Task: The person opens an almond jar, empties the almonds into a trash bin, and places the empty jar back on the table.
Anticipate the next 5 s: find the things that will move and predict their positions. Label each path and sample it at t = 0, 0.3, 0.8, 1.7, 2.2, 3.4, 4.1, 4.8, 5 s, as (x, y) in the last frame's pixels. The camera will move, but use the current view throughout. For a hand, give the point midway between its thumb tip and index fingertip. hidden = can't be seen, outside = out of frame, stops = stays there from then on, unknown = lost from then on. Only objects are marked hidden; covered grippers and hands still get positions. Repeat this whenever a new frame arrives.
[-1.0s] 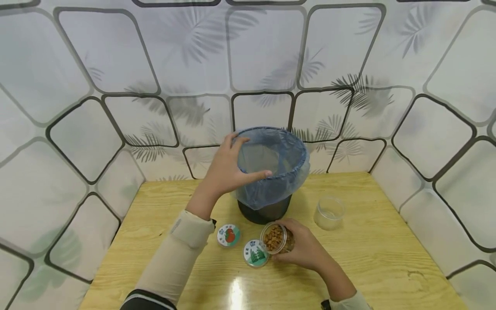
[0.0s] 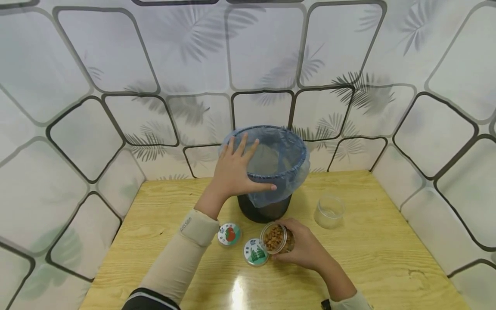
clear plastic almond jar: (277, 238) (277, 239) (276, 239) (278, 236) (280, 231) (282, 224) (292, 209) (305, 188) (309, 181)
right hand: (272, 239) (273, 240) (271, 240) (273, 237) (274, 233) (276, 225) (287, 208) (302, 187) (306, 179)

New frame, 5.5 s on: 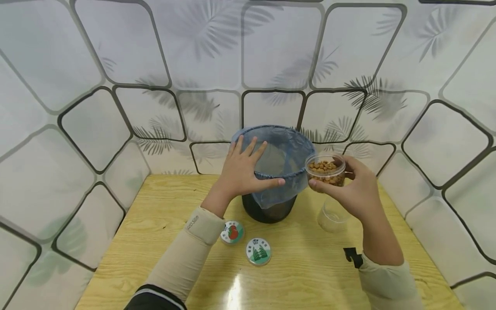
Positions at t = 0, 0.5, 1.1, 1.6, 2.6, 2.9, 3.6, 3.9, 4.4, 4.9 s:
clear plastic almond jar: (325, 171) (326, 161) (328, 153) (328, 147) (321, 140) (318, 138) (316, 137) stops
right hand: (321, 169) (322, 159) (325, 151) (324, 147) (319, 141) (318, 140) (318, 136) stops

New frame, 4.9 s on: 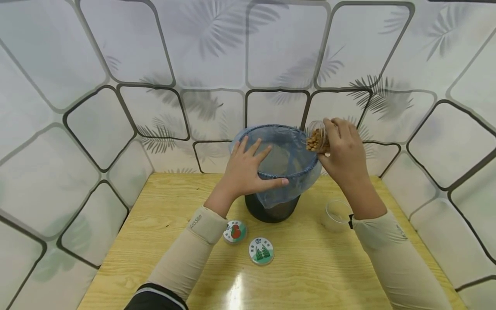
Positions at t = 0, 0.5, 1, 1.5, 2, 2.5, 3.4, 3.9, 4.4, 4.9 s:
clear plastic almond jar: (318, 137) (317, 138) (315, 138) (316, 138) (313, 139) (310, 140) (310, 140) (316, 137) (334, 140) (344, 158)
right hand: (323, 135) (322, 136) (322, 135) (321, 135) (319, 136) (316, 134) (316, 135) (322, 133) (337, 137) (344, 154)

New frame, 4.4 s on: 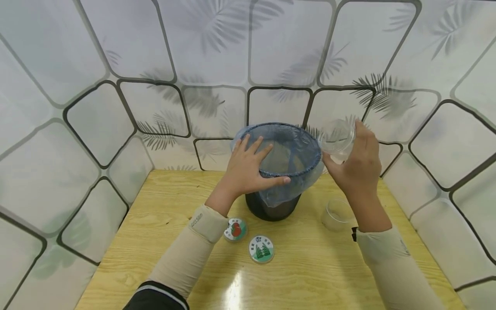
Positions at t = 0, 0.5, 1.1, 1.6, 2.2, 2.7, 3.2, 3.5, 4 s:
clear plastic almond jar: (337, 139) (347, 157) (344, 180) (326, 202) (310, 217) (305, 224) (304, 226) stops
right hand: (340, 136) (347, 154) (342, 176) (324, 197) (307, 213) (301, 222) (300, 223) (300, 214) (309, 197)

